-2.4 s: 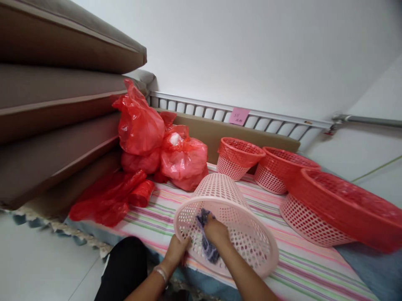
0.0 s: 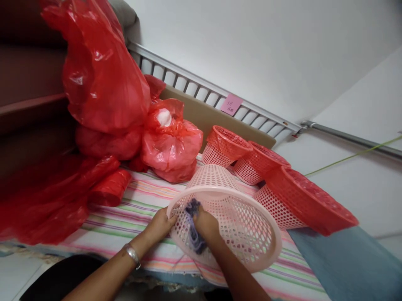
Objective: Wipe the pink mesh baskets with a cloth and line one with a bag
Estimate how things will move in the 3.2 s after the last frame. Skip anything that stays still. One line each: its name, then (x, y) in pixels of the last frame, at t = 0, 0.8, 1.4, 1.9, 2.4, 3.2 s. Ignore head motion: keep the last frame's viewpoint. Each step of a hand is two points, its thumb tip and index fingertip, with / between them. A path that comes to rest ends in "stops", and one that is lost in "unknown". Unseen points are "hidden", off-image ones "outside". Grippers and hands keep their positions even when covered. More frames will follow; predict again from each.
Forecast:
pink mesh basket: (222, 217) (222, 217) (220, 219) (215, 213) (217, 211) (214, 213)
blue-purple cloth: (194, 227) (197, 221) (188, 250) (180, 241) (194, 206) (180, 257)
right hand: (196, 215)/(198, 210) (197, 210)/(199, 205) (191, 237)/(191, 230) (182, 229)/(183, 222) (194, 189)/(195, 187) (185, 253)/(183, 244)

